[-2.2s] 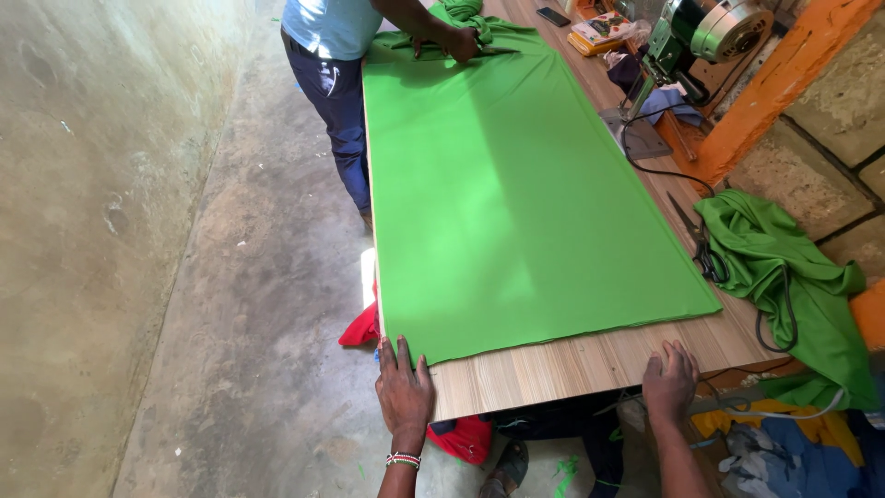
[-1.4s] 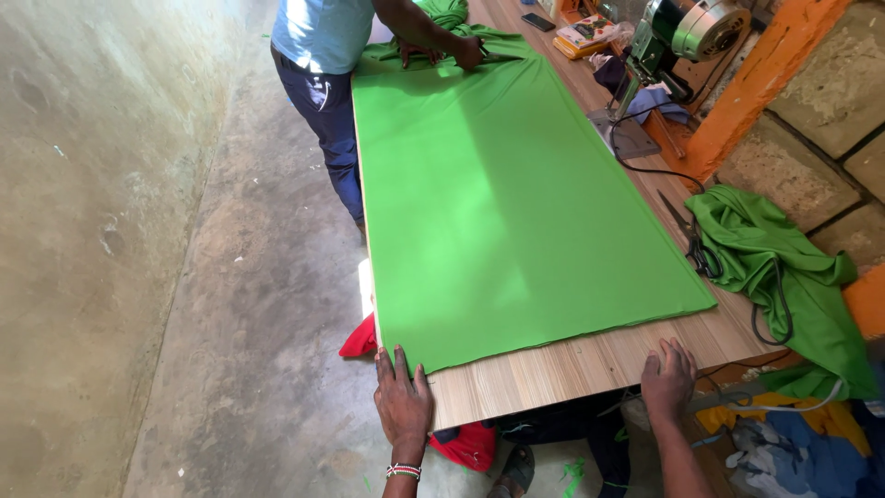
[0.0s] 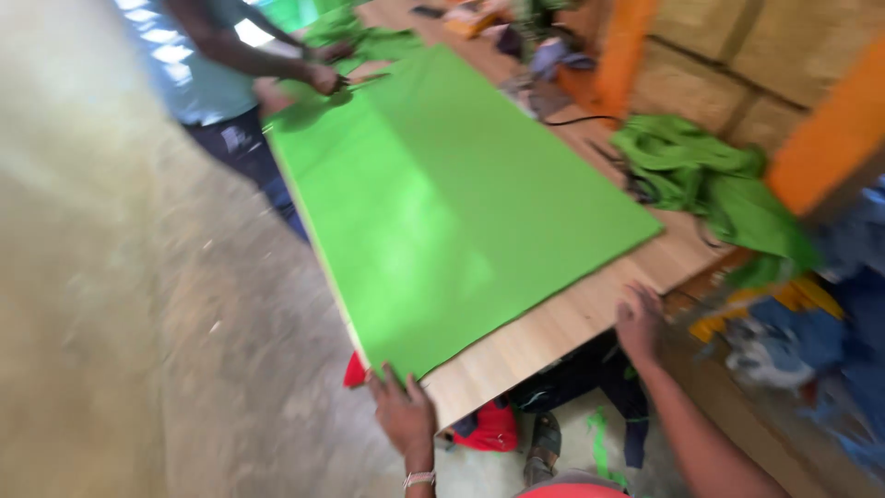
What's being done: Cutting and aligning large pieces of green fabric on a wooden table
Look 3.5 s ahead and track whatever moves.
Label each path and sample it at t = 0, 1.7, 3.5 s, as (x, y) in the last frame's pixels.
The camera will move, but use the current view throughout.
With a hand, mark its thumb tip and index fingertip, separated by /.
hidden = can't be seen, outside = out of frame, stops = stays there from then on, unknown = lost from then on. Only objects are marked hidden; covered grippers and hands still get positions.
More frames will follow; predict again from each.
long green fabric sheet: (353, 39) (353, 39) (276, 335)
left hand: (407, 379)/(380, 367) (403, 376)/(377, 361) (312, 447)/(307, 434)

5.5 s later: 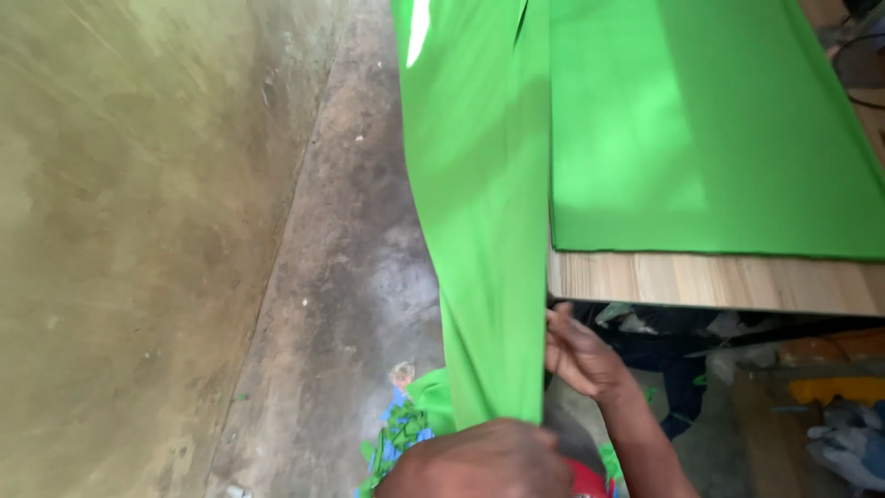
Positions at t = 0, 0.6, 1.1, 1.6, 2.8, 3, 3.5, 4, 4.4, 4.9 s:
long green fabric sheet: (481, 194) (516, 220) (496, 224) (501, 201) (497, 166) (507, 165) (502, 160) (486, 162) (475, 164) (481, 183)
left hand: (594, 497)/outside (558, 375)/(510, 314) (537, 328)/(519, 343) (444, 323)/(445, 327) (488, 263)/(487, 257) (453, 266)/(454, 255) (526, 265)/(522, 266) (519, 272)/(521, 275) (513, 278)/(519, 283) (513, 287)/(522, 286)
right hand: (540, 312)/(514, 305) (541, 307)/(530, 290) (550, 352)/(543, 342) (599, 327)/(589, 315) (561, 269)/(550, 263) (592, 250)/(587, 249) (546, 287)/(551, 292) (532, 277)/(535, 277) (533, 285)/(528, 281) (527, 300)/(525, 296)

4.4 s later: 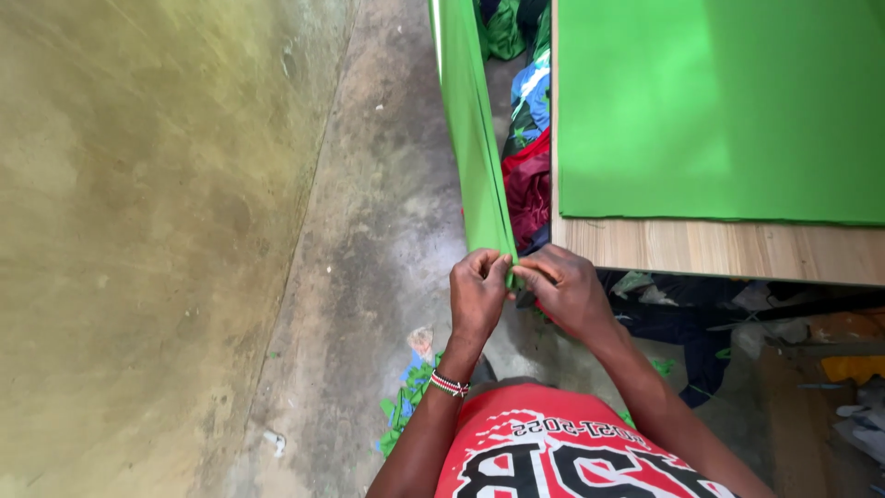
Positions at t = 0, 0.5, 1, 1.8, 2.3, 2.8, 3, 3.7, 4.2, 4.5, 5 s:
long green fabric sheet: (474, 145) (480, 164) (484, 159) (400, 90) (275, 139) (303, 114) (393, 114) (691, 57) (718, 65) (720, 79) (712, 104)
left hand: (504, 260)/(510, 265) (501, 269)/(511, 268) (500, 274)/(507, 280) (333, 56)/(330, 76) outside (68, 265)/(37, 232) (160, 276)/(157, 260) (516, 194)/(514, 195) (559, 181)/(557, 184) (557, 181)/(555, 184) (558, 199)/(554, 199)
right hand: (519, 267)/(514, 263) (513, 282)/(510, 278) (502, 297)/(502, 298) (480, 300)/(458, 315) (506, 320)/(499, 318) (615, 270)/(614, 273) (678, 252)/(678, 254) outside outside outside outside

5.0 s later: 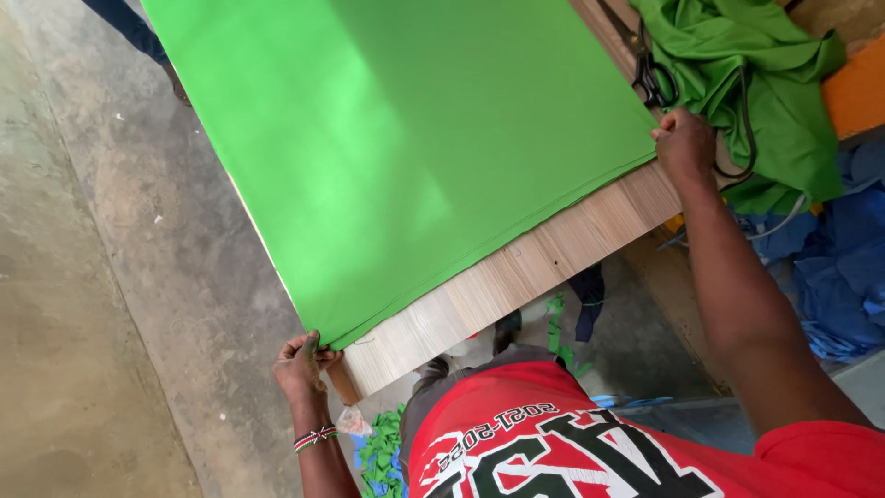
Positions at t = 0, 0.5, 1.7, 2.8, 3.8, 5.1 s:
long green fabric sheet: (401, 138) (412, 148) (416, 147) (309, 118) stops
left hand: (315, 334)/(310, 339) (316, 337)/(311, 343) (315, 334)/(313, 343) (303, 299)/(313, 303) (292, 305)/(304, 291) (279, 311)/(315, 302)
right hand: (655, 134)/(662, 132) (660, 139)/(666, 135) (657, 139)/(665, 137) (589, 214)/(597, 207) (589, 210)/(595, 199) (589, 211)/(591, 202)

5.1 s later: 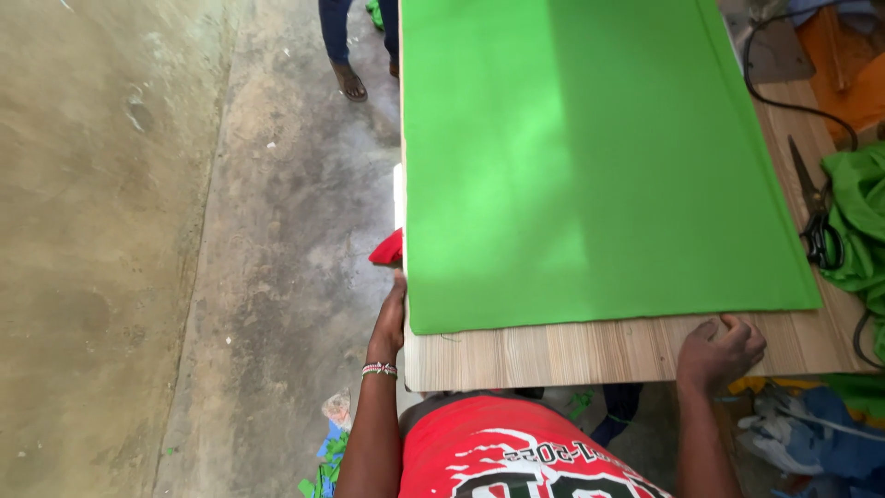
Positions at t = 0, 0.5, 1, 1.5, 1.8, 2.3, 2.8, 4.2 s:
left hand: (403, 273)/(426, 281) (423, 319)/(425, 303) (428, 320)/(430, 304) (427, 319)/(428, 302) (425, 318)/(427, 304) (422, 319)/(423, 303) (404, 307)/(422, 302) (422, 298)/(424, 299)

